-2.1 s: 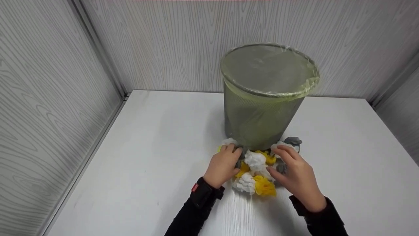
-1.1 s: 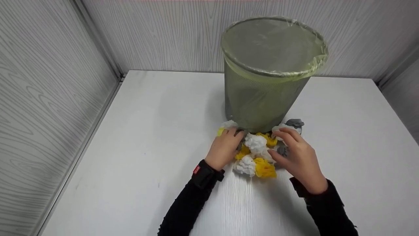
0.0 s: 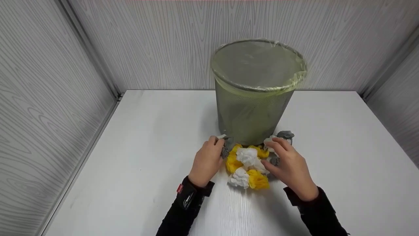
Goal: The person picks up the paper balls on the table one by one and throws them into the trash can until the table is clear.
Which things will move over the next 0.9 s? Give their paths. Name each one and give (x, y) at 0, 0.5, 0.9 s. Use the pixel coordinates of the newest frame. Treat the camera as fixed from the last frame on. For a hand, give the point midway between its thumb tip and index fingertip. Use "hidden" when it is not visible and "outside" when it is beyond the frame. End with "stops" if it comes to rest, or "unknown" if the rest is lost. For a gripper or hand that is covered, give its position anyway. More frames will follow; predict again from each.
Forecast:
gray paper ball: (227, 146) (232, 127) (238, 74)
left hand: (218, 145) (225, 131) (231, 83)

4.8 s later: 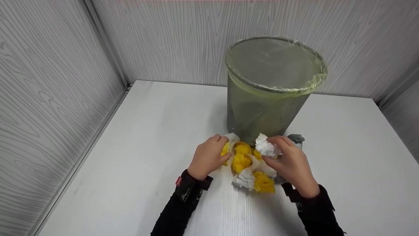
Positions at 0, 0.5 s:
white paper ball: (266, 146) (288, 141)
right hand: (261, 146) (284, 140)

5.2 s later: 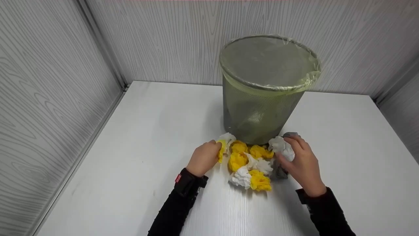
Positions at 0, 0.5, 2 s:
yellow paper ball: (221, 150) (226, 144) (245, 112)
left hand: (216, 148) (218, 143) (244, 68)

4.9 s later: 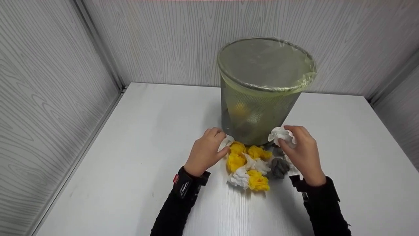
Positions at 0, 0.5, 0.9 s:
white paper ball: (282, 136) (304, 127) (309, 65)
right hand: (279, 131) (302, 120) (311, 57)

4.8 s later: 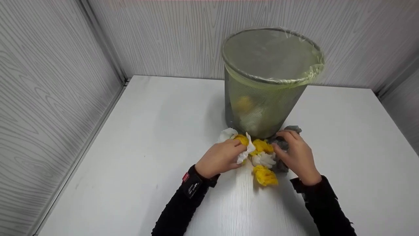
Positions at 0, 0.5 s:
white paper ball: (245, 150) (237, 135)
left hand: (239, 155) (231, 140)

